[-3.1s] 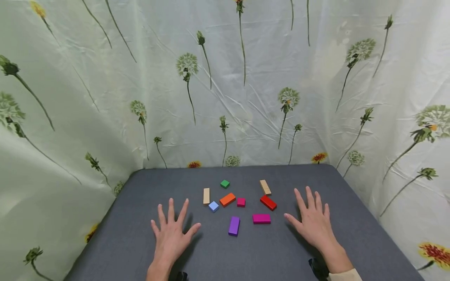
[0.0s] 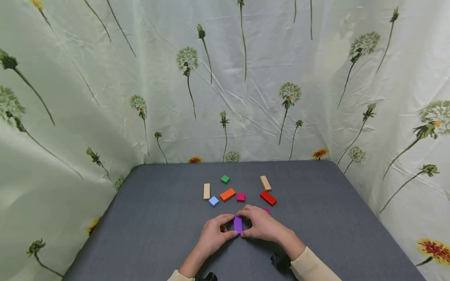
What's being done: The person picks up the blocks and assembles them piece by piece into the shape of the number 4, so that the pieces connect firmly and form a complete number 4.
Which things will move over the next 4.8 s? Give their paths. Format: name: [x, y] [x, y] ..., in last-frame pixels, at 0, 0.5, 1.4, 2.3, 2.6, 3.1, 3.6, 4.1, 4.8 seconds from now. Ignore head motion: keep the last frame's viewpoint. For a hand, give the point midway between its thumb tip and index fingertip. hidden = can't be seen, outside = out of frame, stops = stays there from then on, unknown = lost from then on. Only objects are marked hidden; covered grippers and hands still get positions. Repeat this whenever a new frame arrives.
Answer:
right hand: [236, 228] [236, 228] [238, 223] [258, 199] [262, 198] [267, 199] [268, 201] [269, 202] [272, 201]

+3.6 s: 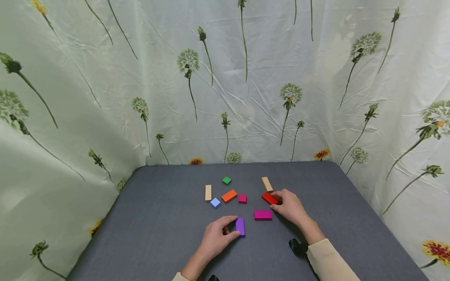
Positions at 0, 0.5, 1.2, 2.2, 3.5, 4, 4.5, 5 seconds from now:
red rectangular block: [271, 199] [270, 199] [271, 200] [269, 194] [253, 198] [246, 203] [242, 206] [240, 208]
right hand: [270, 202] [271, 204] [274, 203] [271, 194] [253, 195] [247, 198] [243, 200] [239, 202]

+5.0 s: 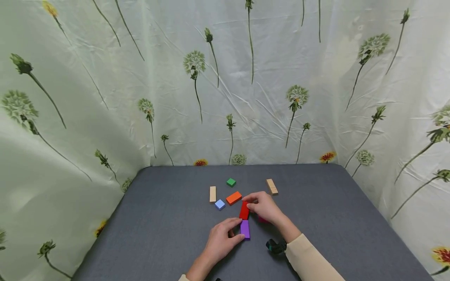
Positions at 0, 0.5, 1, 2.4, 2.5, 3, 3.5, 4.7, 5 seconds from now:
right hand: [244, 205] [241, 208] [242, 216] [243, 217] [243, 217] [243, 216] [243, 203] stops

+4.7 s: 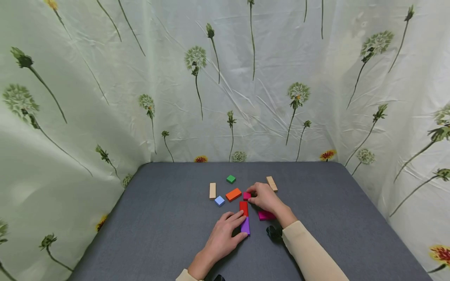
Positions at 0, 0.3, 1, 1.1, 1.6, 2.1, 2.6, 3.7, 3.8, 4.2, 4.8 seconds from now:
right hand: [246, 198] [245, 197] [241, 199] [241, 200] [241, 200] [241, 199] [241, 199] [245, 197] [245, 197] [251, 199] [257, 211]

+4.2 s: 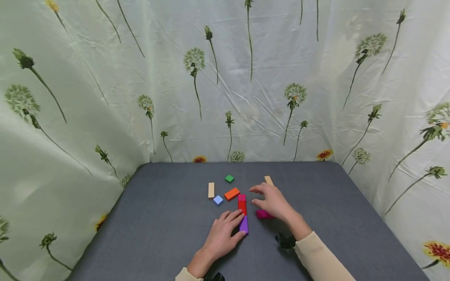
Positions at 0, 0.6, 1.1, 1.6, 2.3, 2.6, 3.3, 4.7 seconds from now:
magenta rectangular block: [263, 214] [263, 214] [263, 213] [263, 213] [263, 213] [263, 213] [262, 212] [255, 201]
right hand: [249, 198] [255, 210] [257, 215] [258, 217] [258, 218] [258, 218] [258, 218] [250, 204]

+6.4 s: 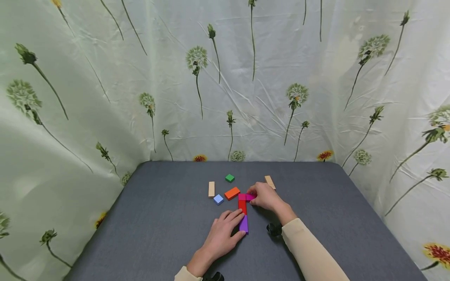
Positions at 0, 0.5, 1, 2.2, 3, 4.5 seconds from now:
right hand: [247, 200] [246, 200] [247, 200] [260, 190] [266, 184] [267, 183]

